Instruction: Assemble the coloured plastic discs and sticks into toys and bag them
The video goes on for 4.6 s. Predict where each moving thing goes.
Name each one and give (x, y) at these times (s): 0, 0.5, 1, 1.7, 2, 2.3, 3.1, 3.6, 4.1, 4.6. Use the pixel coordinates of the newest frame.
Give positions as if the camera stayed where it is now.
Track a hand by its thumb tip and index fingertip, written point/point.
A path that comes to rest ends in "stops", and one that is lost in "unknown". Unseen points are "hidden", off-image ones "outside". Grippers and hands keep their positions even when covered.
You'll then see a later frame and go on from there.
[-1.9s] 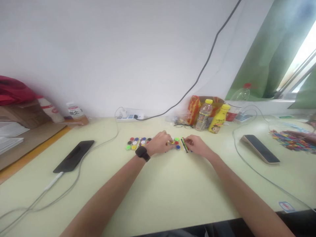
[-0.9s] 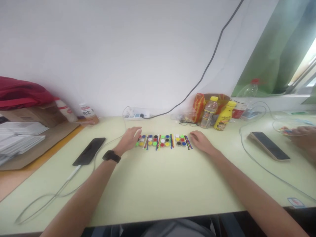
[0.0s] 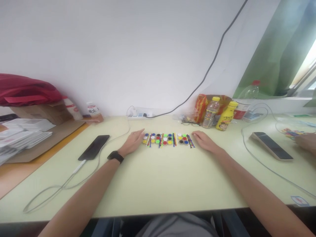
left hand: (144, 134)/(145, 129) (155, 144)/(156, 133) (150, 139)/(150, 130) (148, 137)/(148, 131) (140, 130)/(141, 131) (135, 133)/(139, 132) (135, 137)/(138, 135) (143, 134)/(145, 130) (146, 136)/(150, 133) (169, 157)/(168, 160)
right hand: (195, 136)/(191, 136) (194, 137)/(191, 137) (194, 138)/(191, 137) (194, 137)/(191, 137) (195, 136)/(192, 137) (201, 137)/(196, 134) (201, 137)/(196, 136) (193, 142)/(194, 139) (194, 140)/(191, 141) (188, 144)/(186, 144)

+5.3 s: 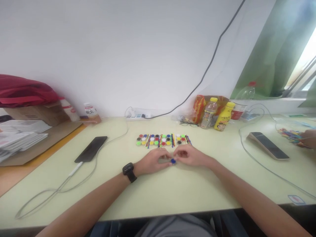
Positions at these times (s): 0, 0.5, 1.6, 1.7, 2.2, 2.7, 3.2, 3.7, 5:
blue plastic stick: hidden (189, 142) (175, 146) (176, 149) (167, 157) (168, 157) (169, 157) (169, 157) (172, 157)
left hand: (172, 165)/(173, 159) (172, 165)/(175, 162) (174, 165)/(175, 158) (173, 165)/(174, 154) (173, 163)/(174, 158) (171, 161)/(172, 159) (172, 161)/(175, 158) (171, 160)/(174, 159) (161, 145)/(159, 153)
right hand: (176, 158)/(176, 159) (192, 141)/(190, 142) (176, 149)/(173, 145) (174, 152)/(172, 150) (173, 160)/(171, 162) (175, 159)/(171, 160) (174, 156)/(174, 153) (175, 154)/(174, 154) (191, 142)/(188, 143)

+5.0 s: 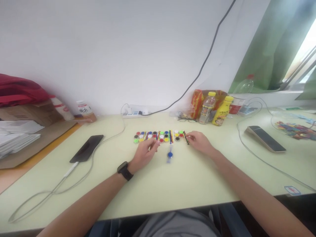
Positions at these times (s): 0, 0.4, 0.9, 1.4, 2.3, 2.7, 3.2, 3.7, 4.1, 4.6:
blue plastic disc: (170, 155) (170, 155) (170, 155) (170, 155) (170, 155) (170, 155) (184, 153) (194, 149) stops
blue plastic stick: (170, 155) (170, 155) (170, 155) (170, 155) (170, 155) (170, 155) (181, 153) (194, 150) stops
black plastic disc: (178, 139) (178, 139) (178, 139) (176, 141) (173, 143) (165, 146) (163, 148) (168, 153) stops
black plastic stick: (186, 138) (186, 138) (186, 130) (180, 136) (178, 145) (173, 149) (179, 154) (169, 151) stops
left hand: (159, 142)/(157, 150) (160, 144)/(158, 150) (160, 144)/(158, 151) (162, 146)/(161, 152) (165, 146)/(166, 142) (166, 145)/(166, 143) (167, 151)/(166, 148) (170, 156)/(169, 144) (165, 152)/(167, 151) (163, 152)/(165, 153)
right hand: (189, 138)/(186, 139) (188, 137)/(187, 138) (186, 133)/(184, 133) (179, 142)/(177, 140) (176, 146)/(174, 144) (173, 152)/(170, 148) (184, 154)/(182, 155) (175, 149)/(177, 153) (171, 150)/(171, 152) (174, 153)/(173, 154)

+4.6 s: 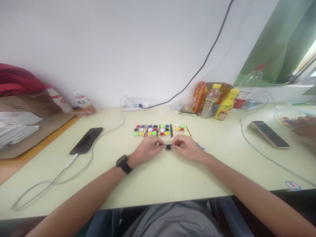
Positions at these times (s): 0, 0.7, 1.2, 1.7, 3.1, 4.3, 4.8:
left hand: (163, 146)/(165, 147) (167, 150)/(172, 149) (169, 153)/(170, 148) (161, 136)/(161, 134) (158, 134)/(160, 136) stops
right hand: (174, 147)/(173, 148) (173, 146)/(171, 149) (173, 147)/(170, 148) (187, 125)/(195, 142) (191, 126)/(190, 127) (189, 130)/(184, 127) (190, 130)/(188, 131)

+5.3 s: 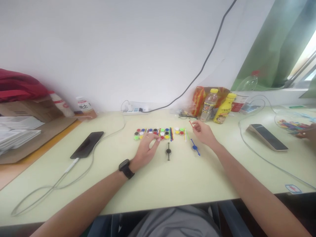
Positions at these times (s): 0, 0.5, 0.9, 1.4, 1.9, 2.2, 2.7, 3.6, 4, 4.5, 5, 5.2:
black plastic disc: (168, 151) (168, 151) (181, 163) (183, 164) (190, 150) (193, 146) stops
black plastic stick: (168, 151) (168, 151) (182, 163) (183, 164) (189, 150) (193, 145) stops
red plastic disc: (182, 133) (182, 133) (182, 134) (170, 155) (168, 152) stops
red plastic stick: (192, 124) (186, 131) (185, 133) (177, 145) (186, 146) (185, 137) (165, 150) (169, 151) stops
left hand: (159, 139)/(161, 141) (160, 140)/(162, 142) (172, 162)/(176, 155) (169, 155)/(172, 149) (169, 155)/(171, 153) (169, 155)/(170, 154) (170, 156)/(168, 149) (171, 159)/(170, 156) (163, 143)/(165, 140) (161, 142)/(160, 143) (160, 146)/(160, 145) (159, 146)/(159, 147)
right hand: (194, 130)/(192, 127) (190, 133)/(185, 133) (190, 134)/(185, 135) (180, 145)/(177, 148) (188, 153)/(191, 150) (188, 140)/(189, 140) (170, 150)/(169, 146) (168, 152)/(171, 149) (175, 144)/(184, 154) (190, 126)/(191, 133) (187, 136)/(186, 137) (186, 136)/(185, 138)

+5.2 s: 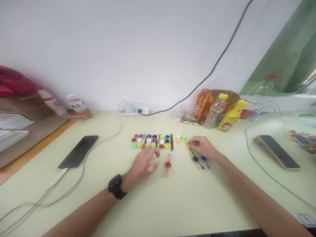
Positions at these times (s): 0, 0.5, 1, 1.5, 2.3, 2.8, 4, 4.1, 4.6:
red plastic disc: (168, 165) (168, 165) (168, 165) (168, 165) (168, 165) (168, 165) (168, 165) (168, 165) (180, 170)
red plastic stick: (168, 165) (168, 165) (168, 165) (168, 165) (168, 165) (168, 165) (168, 165) (168, 165) (179, 173)
yellow plastic disc: (178, 140) (178, 140) (178, 140) (178, 140) (178, 140) (178, 140) (179, 152) (174, 161) (168, 163)
yellow plastic stick: (187, 144) (186, 144) (187, 144) (188, 143) (203, 134) (196, 136) (185, 149) (183, 155) (176, 172)
left hand: (159, 160)/(159, 158) (157, 154)/(158, 154) (158, 154)/(159, 154) (157, 153)/(158, 154) (156, 148)/(155, 153) (156, 148)/(154, 155) (169, 170)/(173, 160) (168, 167)/(171, 157) (166, 165)/(169, 164)
right hand: (188, 145)/(188, 146) (189, 144)/(188, 145) (189, 145)/(187, 145) (190, 142)/(188, 143) (202, 132)/(202, 134) (197, 138)/(194, 135) (190, 148)/(186, 148) (187, 152)/(181, 152) (179, 164)/(182, 171)

